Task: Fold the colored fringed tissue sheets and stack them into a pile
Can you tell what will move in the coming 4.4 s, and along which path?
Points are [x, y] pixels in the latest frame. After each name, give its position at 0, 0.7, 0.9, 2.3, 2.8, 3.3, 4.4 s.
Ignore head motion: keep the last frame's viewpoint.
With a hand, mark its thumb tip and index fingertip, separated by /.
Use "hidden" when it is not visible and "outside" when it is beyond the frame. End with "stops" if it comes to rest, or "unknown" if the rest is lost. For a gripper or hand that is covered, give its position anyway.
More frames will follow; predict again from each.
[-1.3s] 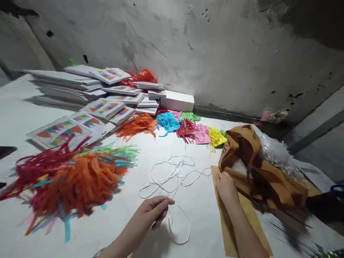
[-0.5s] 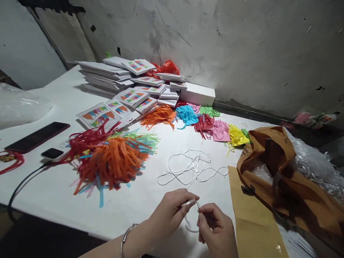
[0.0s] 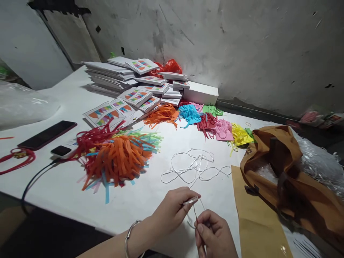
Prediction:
white string: [196, 169] [195, 169] [195, 170] [189, 172] [185, 172] [181, 171] [188, 176]
metal needle: [195, 214] [201, 208] [200, 204] [201, 203] [193, 196] hidden hidden
left hand: [194, 199]/[201, 200] [188, 212]/[196, 213] [192, 216]/[198, 217] [197, 211]/[197, 205] [187, 203]/[186, 206] [154, 177]/[156, 186] [192, 177]/[199, 170]
right hand: [196, 221]/[196, 227] [205, 222]/[200, 225] [200, 216]/[196, 220] [205, 190]/[205, 190] [196, 185]/[194, 187] [251, 138]/[257, 137] [235, 157]/[233, 158]

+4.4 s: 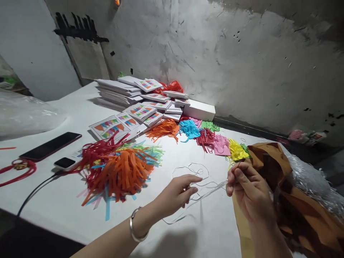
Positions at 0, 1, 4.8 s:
white string: [196, 186] [188, 190] [200, 180]
green fringed tissue sheet: [152, 153] [153, 154] [171, 210]
orange fringed tissue sheet: [123, 173] [111, 172] [115, 152]
left hand: [197, 190]/[203, 183] [149, 162]/[151, 154] [186, 202]/[188, 206]
right hand: [236, 170]/[234, 171] [204, 165]/[205, 162] [194, 209]/[193, 221]

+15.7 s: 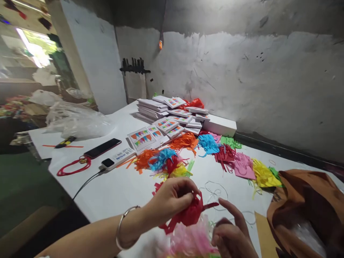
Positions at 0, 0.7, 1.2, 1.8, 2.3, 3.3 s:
white string: [219, 195] [226, 205] [227, 206] [226, 205] [225, 205] [222, 205]
metal needle: hidden [223, 225] [219, 230] [218, 232] hidden hidden
red fringed tissue sheet: [187, 211] [201, 248] [202, 252] [200, 255] outside outside
left hand: [195, 200]/[198, 198] [213, 226]/[214, 224] [212, 224]/[211, 226] [212, 227]/[209, 227] [214, 241]/[210, 247] [203, 250]/[205, 253]
right hand: [218, 235]/[213, 238] [224, 234]/[219, 238] [222, 239]/[216, 250] [220, 241]/[214, 255] [215, 245]/outside [210, 253]/outside

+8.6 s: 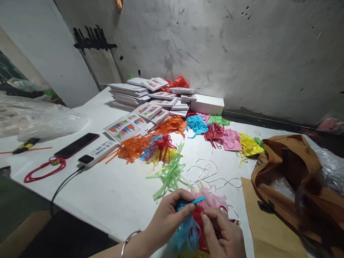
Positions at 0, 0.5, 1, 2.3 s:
white string: [211, 178] [210, 178] [209, 178] [197, 175]
blue fringed tissue sheet: [187, 228] [185, 227] [186, 220] hidden
orange fringed tissue sheet: [133, 148] [133, 148] [133, 148] [125, 148]
left hand: [197, 207]/[195, 205] [193, 206]/[192, 205] [191, 211]/[193, 208] [146, 136]/[144, 132]

